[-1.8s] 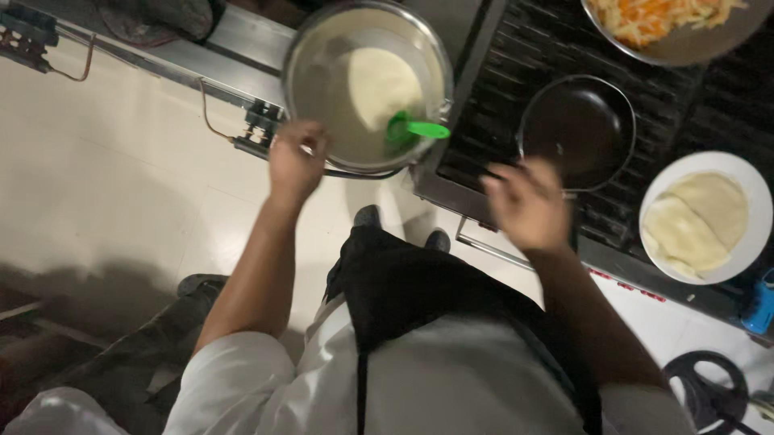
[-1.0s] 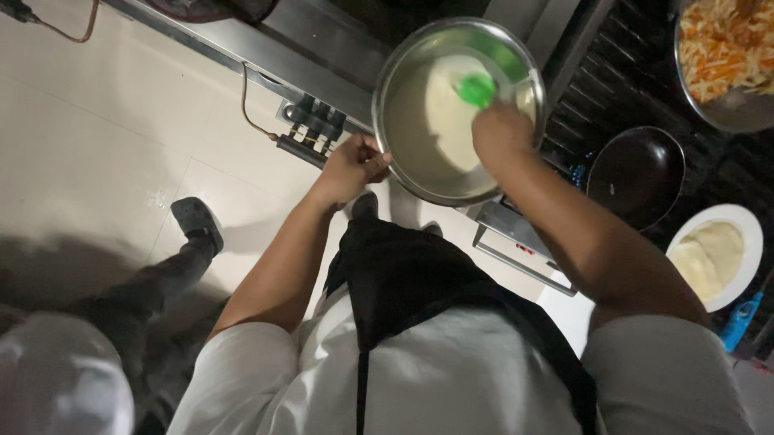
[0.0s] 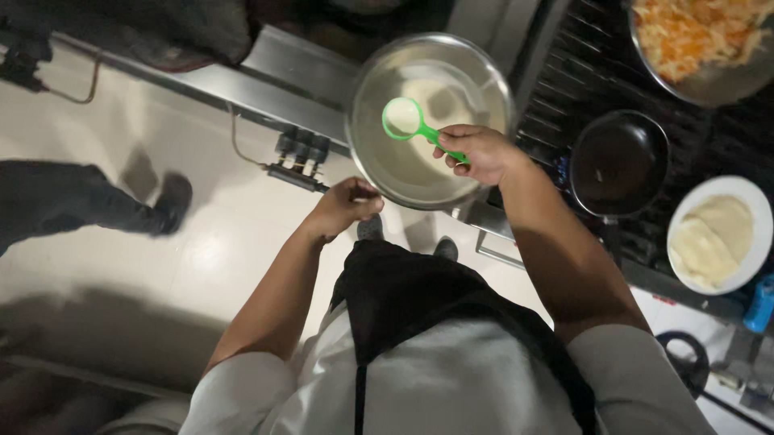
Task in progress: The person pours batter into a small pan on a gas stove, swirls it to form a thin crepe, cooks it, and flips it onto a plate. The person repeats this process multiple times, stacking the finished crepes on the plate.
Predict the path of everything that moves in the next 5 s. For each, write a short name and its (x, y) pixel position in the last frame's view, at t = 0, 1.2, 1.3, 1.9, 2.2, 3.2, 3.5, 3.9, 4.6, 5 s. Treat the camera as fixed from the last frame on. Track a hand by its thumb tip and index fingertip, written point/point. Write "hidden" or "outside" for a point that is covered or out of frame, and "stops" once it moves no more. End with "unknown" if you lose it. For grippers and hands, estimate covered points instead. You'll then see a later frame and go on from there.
green plastic measuring scoop: (418, 127) (626, 184) (639, 182) (671, 176) (664, 175) (534, 186) stops
small black frying pan: (619, 164) (619, 164) (619, 164) (619, 164) (619, 164) (611, 173) (607, 168) (608, 189) (658, 193) (664, 181)
left hand: (380, 201)/(374, 192) (602, 290)/(586, 291) (606, 289)/(593, 291) (593, 284)/(585, 280) (575, 278)/(567, 279) (521, 266)/(517, 255) (552, 275)/(543, 263) (544, 251)/(539, 239) (547, 241)/(542, 229) (543, 237)/(538, 226)
right hand: (442, 139)/(436, 142) (627, 201)/(612, 199) (637, 199)/(623, 196) (652, 211)/(655, 192) (639, 200)/(647, 183) (600, 262)/(609, 260) (602, 261)/(600, 262) (646, 287)/(635, 303) (692, 303)/(694, 306) (684, 293)/(694, 289)

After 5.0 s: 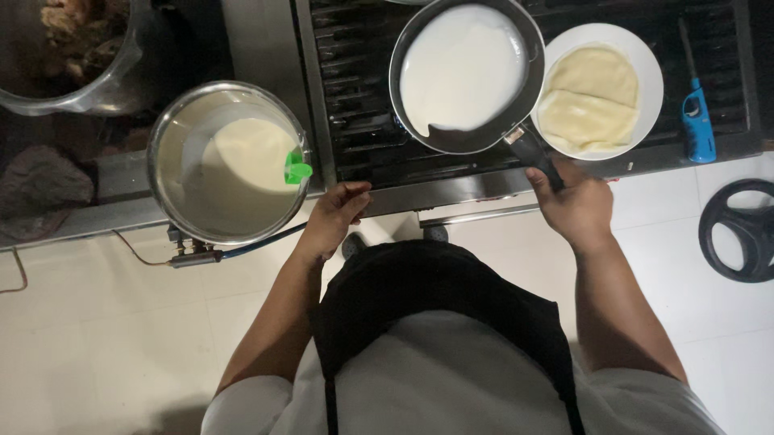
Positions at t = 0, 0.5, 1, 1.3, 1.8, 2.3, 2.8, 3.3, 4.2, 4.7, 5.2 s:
small black frying pan: (467, 75) (453, 76) (429, 107) (424, 139) (459, 166) (462, 145) (459, 102) (462, 70) (495, 58) (418, 110) (461, 77)
left hand: (365, 197)/(369, 187) (359, 194)/(363, 185) (358, 193)/(361, 185) (359, 194)/(362, 185) (339, 183)/(345, 182) (339, 186)/(345, 184) (340, 185)/(346, 186) (341, 186)/(346, 183) (341, 186)/(346, 184) (348, 189)/(353, 187) (400, 187)/(395, 209)
right hand: (529, 171)/(546, 159) (518, 176)/(525, 162) (510, 192)/(509, 196) (517, 203)/(519, 213) (558, 201)/(575, 204) (560, 187)/(585, 188) (551, 169)/(568, 154) (543, 163)/(562, 143) (539, 160)/(536, 158) (479, 190)/(490, 178) (483, 196)/(490, 187)

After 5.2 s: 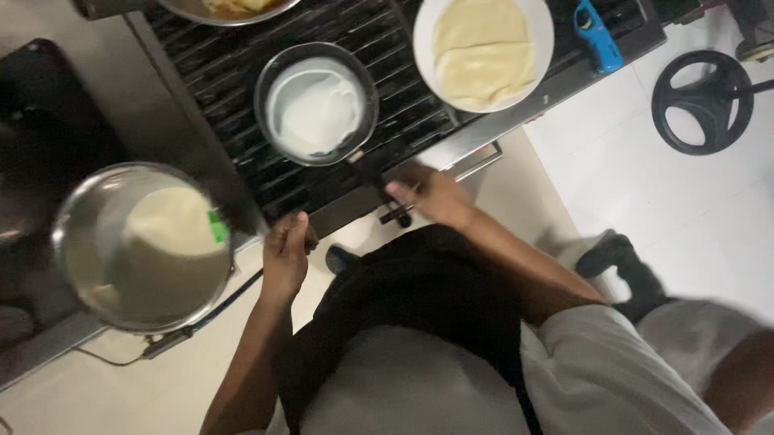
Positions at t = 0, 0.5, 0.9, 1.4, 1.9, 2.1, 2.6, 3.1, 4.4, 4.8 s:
thin cooked crepe: (484, 70) (457, 81) (444, 98) (457, 88) (454, 106) (462, 97) (491, 80) (437, 75) (452, 61) (449, 68)
left hand: (303, 215)/(310, 237) (431, 82)/(423, 63) (406, 81)/(388, 73) (459, 79)/(454, 79) (469, 90)/(463, 86) (478, 75)/(471, 73) (518, 40)/(509, 39) (415, 8)/(407, 0) (448, 79)/(446, 81) (422, 80)/(422, 75)
right hand: (395, 186)/(403, 172) (514, 77)/(520, 70) (511, 72)/(512, 55) (495, 69)/(487, 48) (477, 97)/(462, 92) (497, 86)/(473, 71) (529, 53)/(520, 49) (470, 9)/outside (469, 90)/(470, 78) (460, 111)/(457, 101)

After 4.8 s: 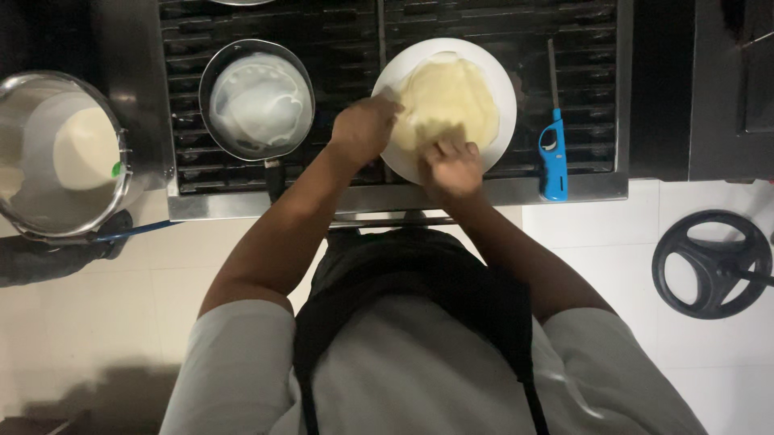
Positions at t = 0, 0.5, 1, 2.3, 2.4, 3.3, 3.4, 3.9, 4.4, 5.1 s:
thin cooked crepe: (446, 111) (437, 108) (438, 109) (470, 112) (471, 130) (449, 98) (443, 95) (438, 100) (425, 98) (425, 98)
left hand: (397, 120)/(401, 114) (406, 78)/(400, 82) (406, 72)/(403, 75) (447, 113)/(445, 111) (447, 128)/(443, 127) (418, 75)/(416, 78) (415, 62)/(412, 68) (400, 76)/(398, 60) (392, 179)/(412, 149) (291, 192)/(291, 180)
right hand: (424, 163)/(425, 153) (470, 69)/(469, 55) (442, 58)/(437, 48) (492, 95)/(492, 89) (496, 113)/(494, 107) (464, 66)/(467, 63) (460, 58)/(464, 54) (479, 60)/(479, 48) (476, 143)/(480, 126) (431, 161)/(433, 153)

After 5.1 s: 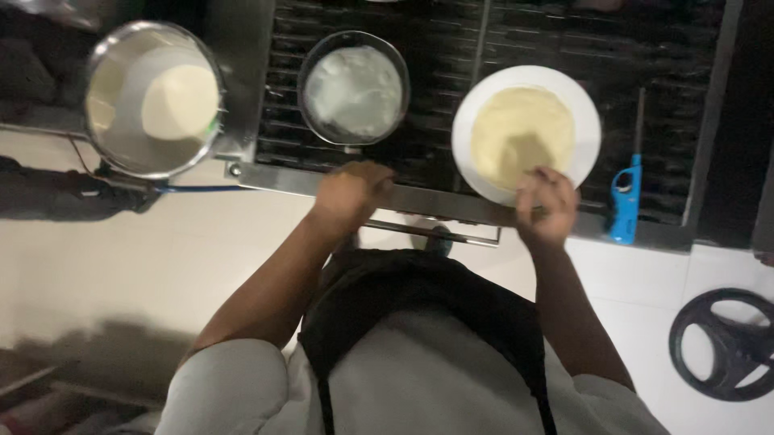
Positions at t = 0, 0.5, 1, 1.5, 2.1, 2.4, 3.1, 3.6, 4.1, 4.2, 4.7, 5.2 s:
small black frying pan: (354, 89) (389, 92) (395, 93) (399, 88) (410, 85) stops
left hand: (389, 185)/(389, 174) (319, 200)/(316, 176) (310, 202)/(301, 173) (310, 203)/(301, 184) (310, 200)/(303, 189) (301, 201)/(300, 189) stops
right hand: (521, 189)/(524, 182) (387, 191)/(386, 188) (388, 192)/(390, 199) (390, 189)/(394, 198) (396, 191)/(401, 197) stops

